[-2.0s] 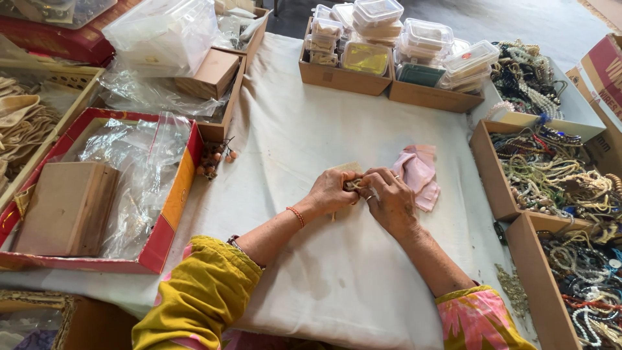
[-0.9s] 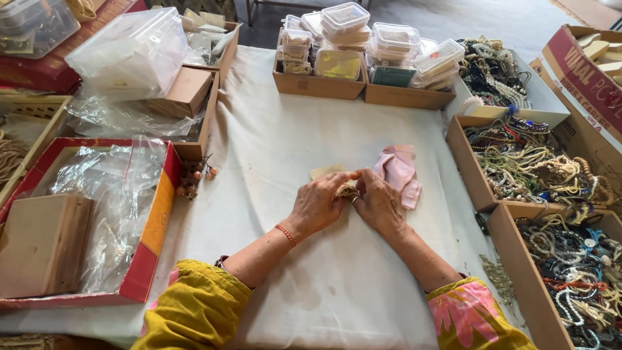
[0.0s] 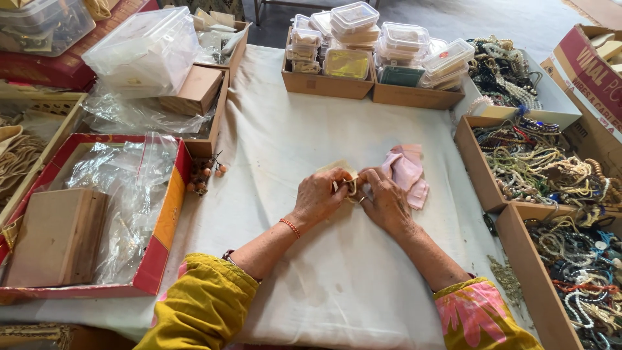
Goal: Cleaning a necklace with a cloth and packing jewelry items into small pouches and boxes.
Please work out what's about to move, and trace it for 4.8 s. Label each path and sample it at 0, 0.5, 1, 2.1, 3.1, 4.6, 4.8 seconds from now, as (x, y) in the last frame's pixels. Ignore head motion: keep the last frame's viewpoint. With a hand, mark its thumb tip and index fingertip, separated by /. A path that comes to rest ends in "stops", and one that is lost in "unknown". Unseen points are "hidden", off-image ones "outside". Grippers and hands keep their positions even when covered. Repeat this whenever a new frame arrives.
left hand: (346, 186)/(348, 181) (340, 181)/(342, 175) (340, 176)/(341, 171) (345, 170)/(345, 174) (361, 197)/(358, 197) (332, 165)/(334, 159) (337, 170)/(337, 164)
right hand: (359, 192)/(363, 181) (354, 195)/(356, 174) (350, 197)/(348, 182) (378, 171)/(385, 155) (338, 224)/(336, 223) (375, 172)/(379, 162) (377, 171)/(382, 164)

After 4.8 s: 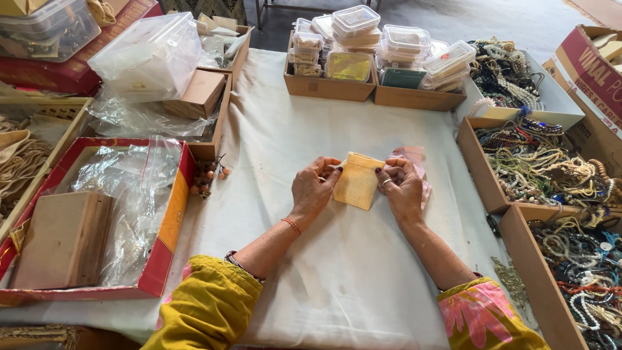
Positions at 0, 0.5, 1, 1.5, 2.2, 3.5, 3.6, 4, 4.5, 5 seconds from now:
small beige drawstring pouch: (358, 181) (357, 184) (358, 179) (356, 199) stops
pink cloth: (415, 169) (415, 169) (409, 167) (418, 161) (424, 174) (424, 174) (424, 174) (436, 166) (361, 167) (381, 170)
left hand: (339, 169)/(338, 164) (341, 181)/(347, 170) (351, 196)/(346, 189) (334, 183)/(337, 178) (344, 190)/(339, 188) (335, 185)/(331, 167) (335, 189)/(329, 167) (353, 207)/(352, 192) (338, 193)/(334, 177) (344, 189)/(345, 169)
right hand: (378, 170)/(384, 163) (384, 170)/(381, 161) (387, 178)/(381, 169) (418, 162)/(419, 155) (383, 194)/(373, 188) (371, 185)/(368, 172) (371, 186)/(369, 169) (398, 179)/(402, 160) (369, 181)/(369, 166) (388, 180)/(387, 175)

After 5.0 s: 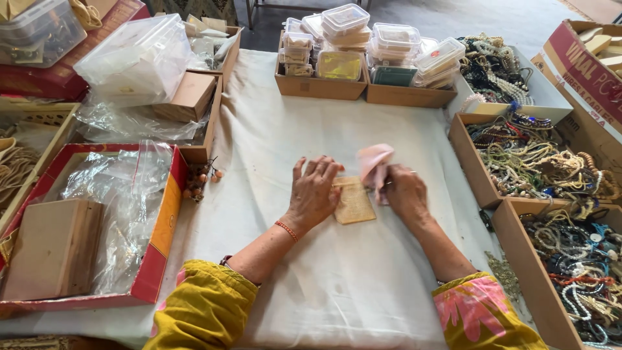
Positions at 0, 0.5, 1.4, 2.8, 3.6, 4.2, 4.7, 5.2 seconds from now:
small beige drawstring pouch: (353, 200) (358, 193) (351, 185) (347, 193) (346, 175) (354, 192) (350, 201) (351, 200)
pink cloth: (375, 167) (363, 162) (382, 152) (341, 172) (401, 165) (386, 157) (347, 174) (356, 172)
left hand: (338, 187)/(340, 167) (345, 207)/(357, 205) (343, 187)/(336, 164) (342, 210)/(348, 193) (323, 162)/(329, 164) (340, 194)/(343, 189) (343, 200)/(338, 155) (339, 197)/(333, 155)
right hand: (383, 177)/(382, 172) (374, 180)/(372, 164) (392, 169)/(390, 155) (364, 189)/(348, 174) (365, 179)/(366, 179) (399, 170)/(397, 162) (363, 193)/(350, 183) (373, 182)/(357, 173)

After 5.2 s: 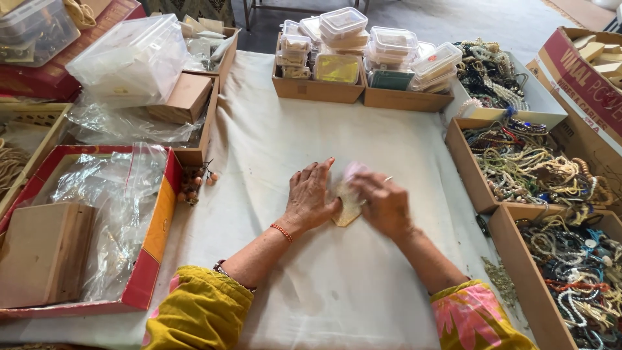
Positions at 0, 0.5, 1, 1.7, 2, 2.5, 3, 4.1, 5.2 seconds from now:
pink cloth: (353, 176) (388, 165) (360, 172) (351, 177) (374, 168) (370, 170) (349, 180) (409, 141) (340, 183)
left hand: (336, 201)/(330, 159) (336, 197)/(330, 159) (334, 200)/(329, 162) (334, 198)/(332, 165) (333, 194)/(331, 166) (328, 195)/(329, 167) (337, 201)/(337, 189) (346, 196)/(339, 154) (343, 204)/(336, 189)
right hand: (370, 186)/(354, 177) (386, 176)/(383, 169) (363, 186)/(358, 180) (357, 190)/(352, 183) (386, 177)/(380, 170) (377, 183)/(370, 175) (365, 194)/(353, 186) (414, 159)/(411, 149) (362, 200)/(347, 186)

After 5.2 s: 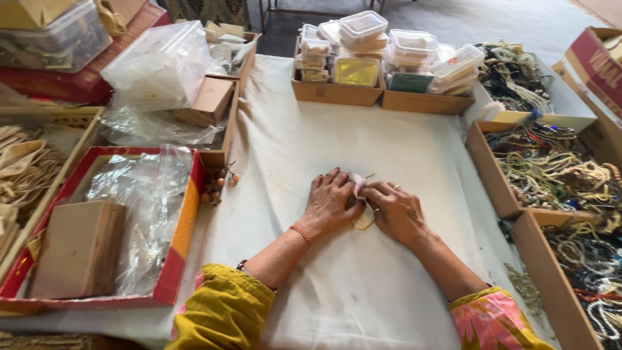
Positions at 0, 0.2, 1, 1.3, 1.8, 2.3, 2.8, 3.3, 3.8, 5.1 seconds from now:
small beige drawstring pouch: (363, 214) (371, 205) (368, 204) (368, 204) (365, 206) (361, 205) (359, 191) (366, 200) (366, 200) (373, 206)
pink cloth: (358, 184) (374, 178) (400, 171) (436, 181) (430, 182) (430, 182) (430, 182) (430, 182) (430, 182) (377, 177)
left hand: (360, 204)/(353, 190) (361, 206)/(354, 192) (359, 198)/(350, 184) (353, 196)/(351, 191) (355, 198)/(351, 188) (359, 191)/(349, 163) (353, 177)/(353, 173) (342, 175)/(335, 164) (373, 202)/(366, 204) (369, 217)/(366, 211)
right hand: (379, 201)/(364, 187) (390, 194)/(380, 184) (413, 185)/(406, 175) (392, 181)/(401, 166) (378, 193)/(374, 177) (373, 190)/(376, 180) (375, 188)/(374, 180) (377, 181)/(383, 166) (354, 228)/(352, 229) (388, 191)/(382, 183)

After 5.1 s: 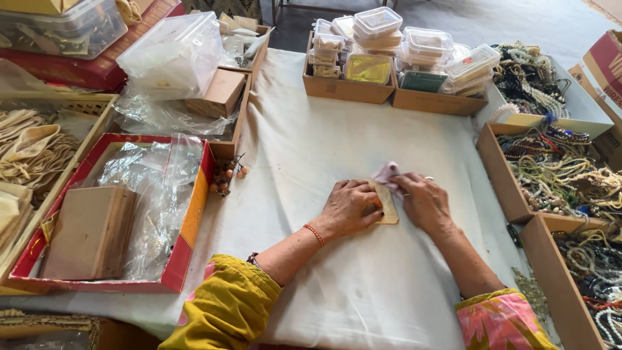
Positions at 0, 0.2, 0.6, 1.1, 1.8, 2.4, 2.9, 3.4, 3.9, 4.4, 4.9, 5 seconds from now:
small beige drawstring pouch: (384, 203) (381, 203) (379, 205) (377, 205) (371, 192) (371, 193) (369, 191) (369, 191) (367, 190) (371, 205) stops
pink cloth: (388, 175) (403, 174) (389, 173) (447, 177) stops
left hand: (379, 215)/(375, 208) (378, 208)/(374, 198) (366, 204)/(362, 184) (364, 199)/(357, 181) (361, 177)/(358, 167) (359, 178)/(365, 169) (342, 177)/(343, 163) (344, 183)/(341, 177) (338, 173)/(335, 172) (366, 187)/(359, 186) (348, 194)/(359, 182) (346, 193)/(355, 177)
right hand: (398, 189)/(392, 181) (412, 187)/(404, 174) (403, 191)/(394, 181) (387, 196)/(387, 178) (392, 183)/(393, 170) (400, 190)/(396, 168) (398, 188)/(400, 164) (386, 190)/(385, 177) (365, 221)/(367, 208) (390, 189)/(389, 184) (395, 192)/(393, 184) (396, 191)/(395, 185)

